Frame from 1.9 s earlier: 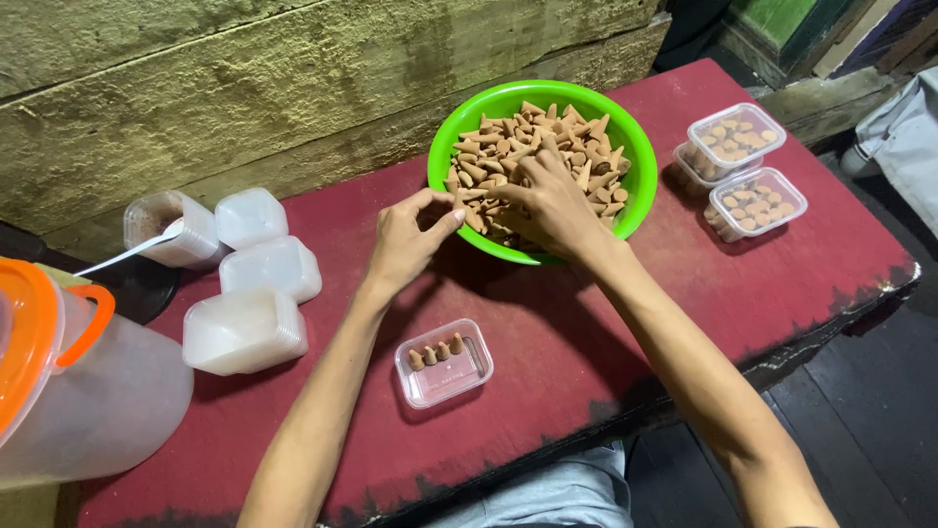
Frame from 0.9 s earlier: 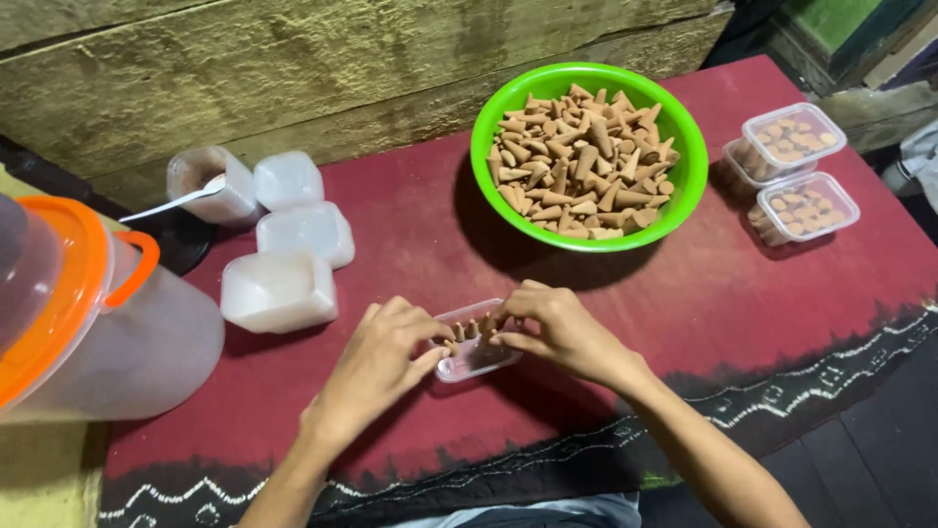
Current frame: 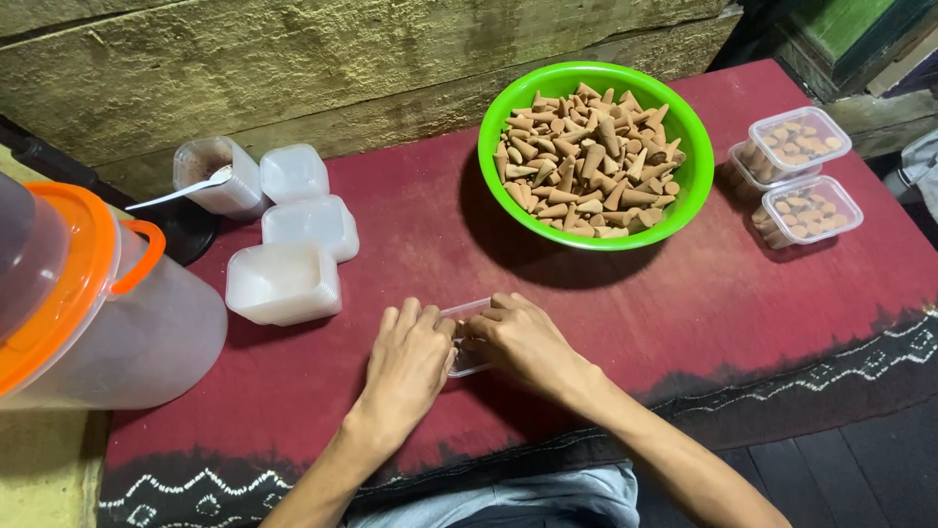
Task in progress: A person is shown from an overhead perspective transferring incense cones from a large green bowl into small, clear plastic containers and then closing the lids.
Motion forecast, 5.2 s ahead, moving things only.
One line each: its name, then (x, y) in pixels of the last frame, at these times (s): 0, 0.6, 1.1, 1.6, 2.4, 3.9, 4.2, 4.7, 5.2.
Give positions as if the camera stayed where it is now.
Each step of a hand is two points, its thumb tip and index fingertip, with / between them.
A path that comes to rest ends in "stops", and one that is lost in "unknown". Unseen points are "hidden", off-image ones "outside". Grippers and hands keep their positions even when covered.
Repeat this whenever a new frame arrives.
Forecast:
left hand: (453, 352)/(444, 343) (449, 345)/(438, 339) (449, 347)/(437, 335) (450, 348)/(436, 338) (475, 269)/(463, 260) (516, 197)/(519, 183) (518, 194)/(519, 182) (533, 187)/(539, 170) (533, 215)/(540, 179)
right hand: (477, 346)/(480, 341) (470, 345)/(477, 342) (472, 348)/(476, 339) (475, 351)/(478, 339) (596, 226)/(597, 222) (565, 180)/(573, 175) (575, 183)/(577, 160) (576, 186)/(584, 171) (597, 168)/(605, 143)

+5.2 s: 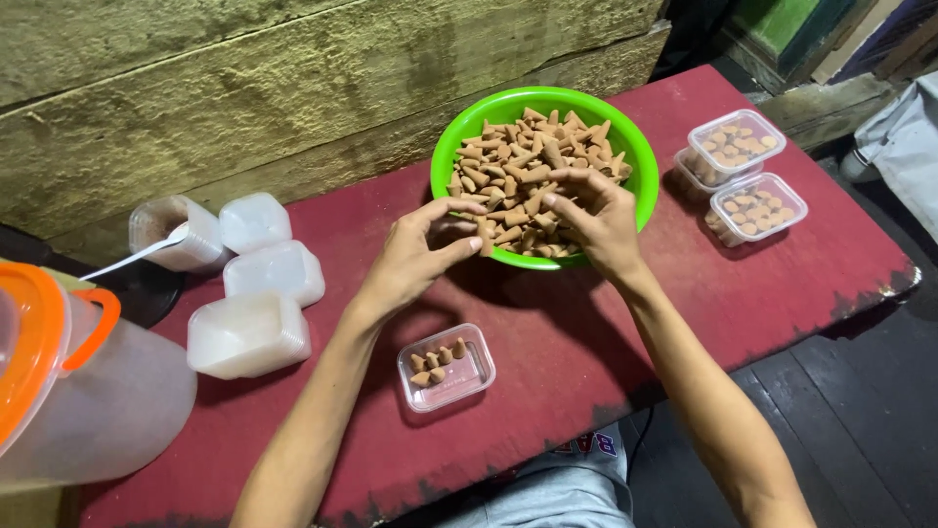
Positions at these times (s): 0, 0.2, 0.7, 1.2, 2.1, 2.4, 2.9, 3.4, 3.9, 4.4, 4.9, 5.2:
brown incense cone: hidden hidden hidden hidden (497, 209) (479, 310) (460, 371) hidden hidden hidden (454, 371) (454, 371)
brown incense cone: hidden hidden hidden hidden (581, 191) (518, 288) (473, 352) hidden hidden hidden (467, 366) (467, 366)
left hand: (486, 247)/(489, 211) (483, 222)/(482, 195) (495, 219)/(487, 216) (508, 203)/(510, 198) (509, 226)/(510, 207) (479, 314)/(477, 301) (451, 383)/(456, 373) (456, 378)/(454, 371) (456, 378)/(452, 369) (456, 383)/(451, 369) (435, 367)/(438, 356) (432, 329)/(435, 320)
right hand: (545, 194)/(550, 169) (556, 187)/(561, 169) (564, 195)/(570, 183) (564, 194)/(571, 182) (574, 195)/(587, 164) (529, 293)/(533, 277) (478, 375)/(487, 365) (479, 370)/(484, 364) (479, 365)/(480, 364) (476, 364)/(484, 363) (486, 348)/(485, 342) (521, 265)/(520, 261)

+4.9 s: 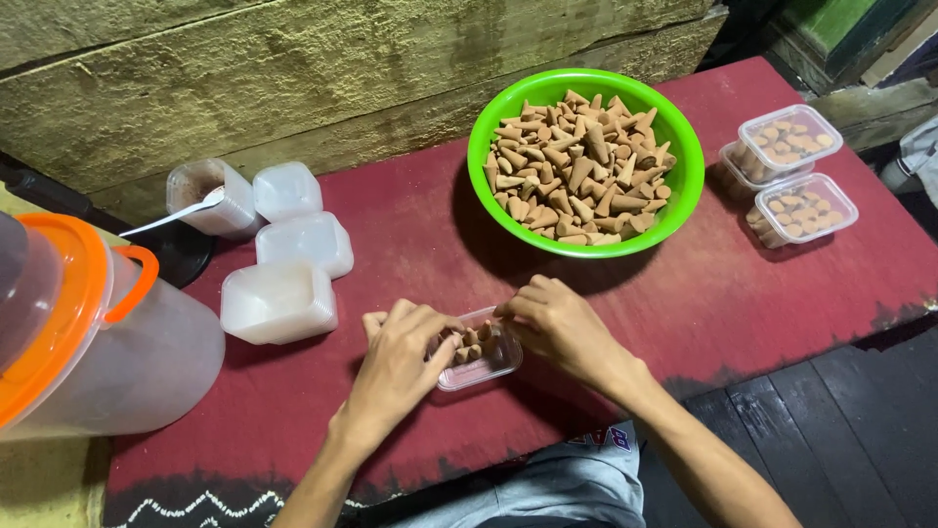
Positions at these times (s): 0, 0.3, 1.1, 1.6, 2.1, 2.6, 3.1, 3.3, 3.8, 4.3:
left hand: (458, 344)/(462, 334) (458, 305)/(461, 297) (514, 203)/(505, 201) (531, 216)/(534, 198) (492, 163)/(503, 154) (495, 181)/(488, 167) (563, 196)/(566, 168) (567, 198)/(589, 155) (542, 190)/(536, 178) (546, 188)/(554, 182)
right hand: (510, 329)/(510, 323) (553, 247)/(551, 243) (609, 209)/(603, 211) (634, 206)/(633, 180) (634, 181)/(632, 158) (627, 172)/(632, 148) (630, 170)/(645, 131) (622, 172)/(635, 137) (629, 177)/(637, 161) (597, 200)/(591, 199)

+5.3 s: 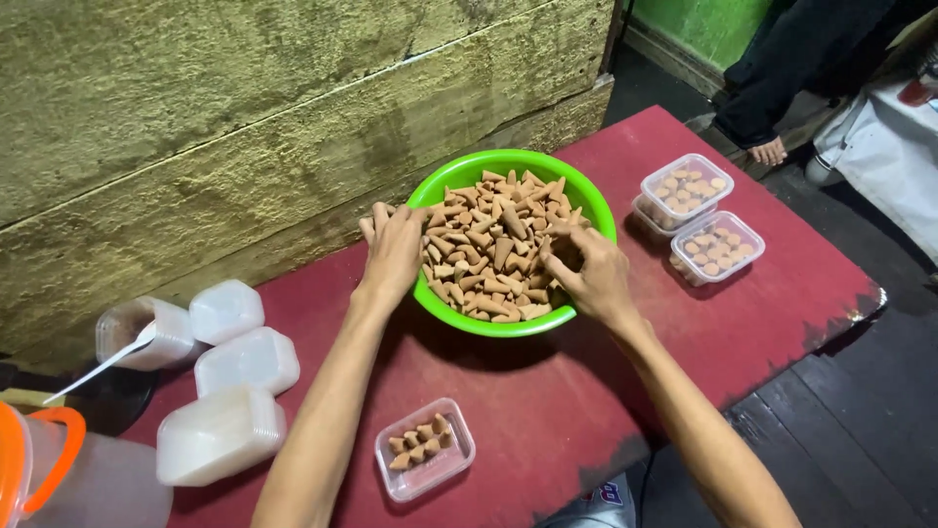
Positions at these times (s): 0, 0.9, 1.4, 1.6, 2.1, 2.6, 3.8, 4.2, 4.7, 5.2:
brown incense cone: hidden (452, 243) (395, 475) (399, 479) hidden hidden hidden (408, 480) stops
brown incense cone: hidden (530, 274) (438, 464) (421, 476) hidden hidden hidden hidden (424, 472) (424, 472)
left hand: (429, 237)/(427, 218) (452, 249)/(451, 234) (384, 491)/(388, 471) (393, 491)/(385, 490) (405, 481)/(399, 481) (415, 482)/(401, 476) (413, 480)/(398, 474) (397, 469)/(384, 461) (383, 451)/(375, 451) (425, 275)/(430, 270)
right hand: (542, 255)/(549, 232) (532, 277)/(546, 268) (427, 479)/(426, 464) (409, 495)/(413, 482) (416, 484)/(428, 477) (397, 495)/(418, 492) (409, 493)/(424, 493) (407, 484)/(427, 475) (440, 462)/(451, 455) (500, 204)/(501, 196)

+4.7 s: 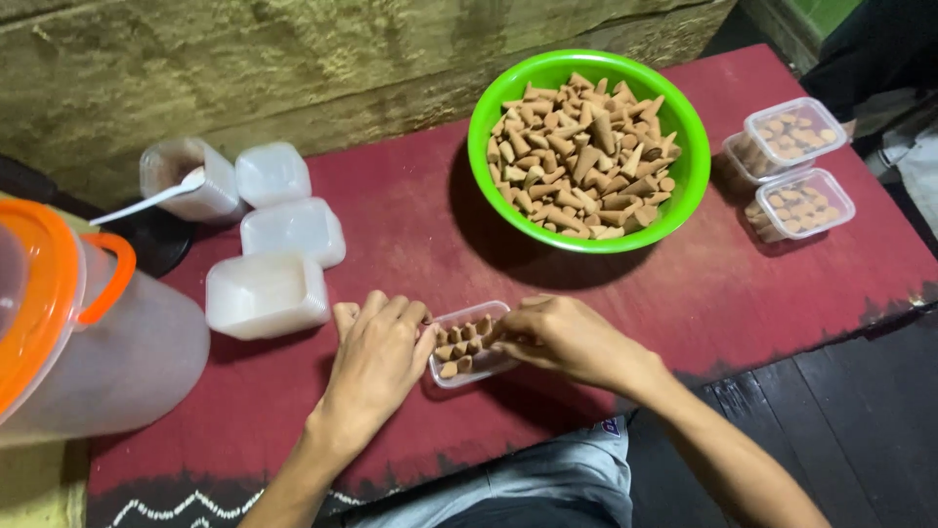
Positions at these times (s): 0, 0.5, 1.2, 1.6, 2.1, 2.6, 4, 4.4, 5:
brown incense cone: hidden hidden (534, 104) (557, 103) (519, 233) (491, 348) (485, 327) stops
brown incense cone: hidden hidden (612, 86) (647, 90) (589, 232) (515, 344) hidden hidden hidden
left hand: (434, 333)/(426, 332) (506, 163)/(509, 161) (530, 108)/(522, 112) (559, 111)/(558, 91) (535, 252)/(538, 225) (483, 358)/(491, 349) (481, 363)/(477, 360) stops
right hand: (498, 349)/(509, 346) (596, 103)/(598, 94) (609, 88)/(611, 65) (664, 79)/(656, 58) (608, 229)/(600, 205) (523, 350)/(514, 340) (498, 364)/(514, 363) (495, 370)/(513, 363) (486, 370)/(503, 363)

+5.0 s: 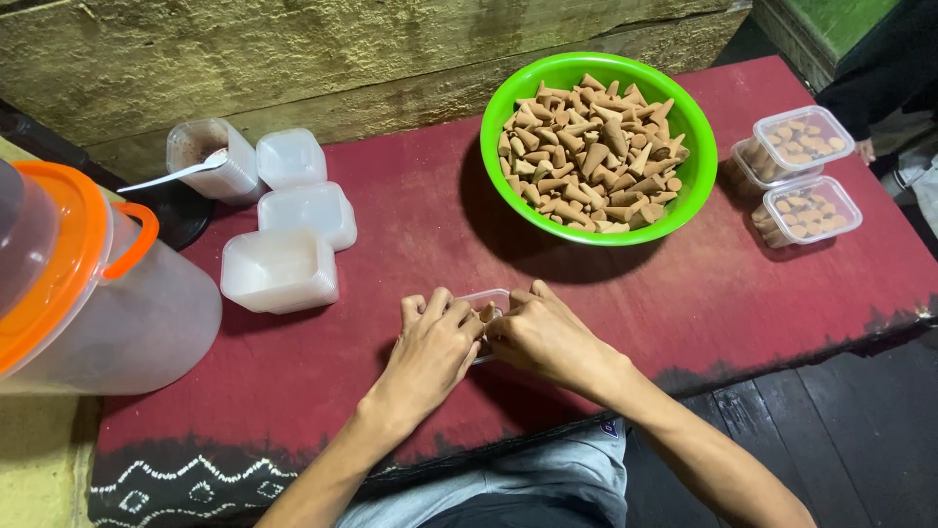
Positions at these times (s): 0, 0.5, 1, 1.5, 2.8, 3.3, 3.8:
brown incense cone: (487, 314) (483, 327) (480, 345) stops
left hand: (479, 349)/(477, 336) (478, 352)/(474, 337) (438, 341)/(442, 329) (437, 340)/(443, 328) (438, 325)/(441, 314) (521, 184)/(520, 172) (562, 161)/(565, 118)
right hand: (486, 352)/(504, 347) (501, 335)/(513, 332) (501, 327)/(501, 331) (500, 329)/(499, 323) (512, 301)/(519, 299) (590, 177)/(608, 168) (658, 139)/(660, 102)

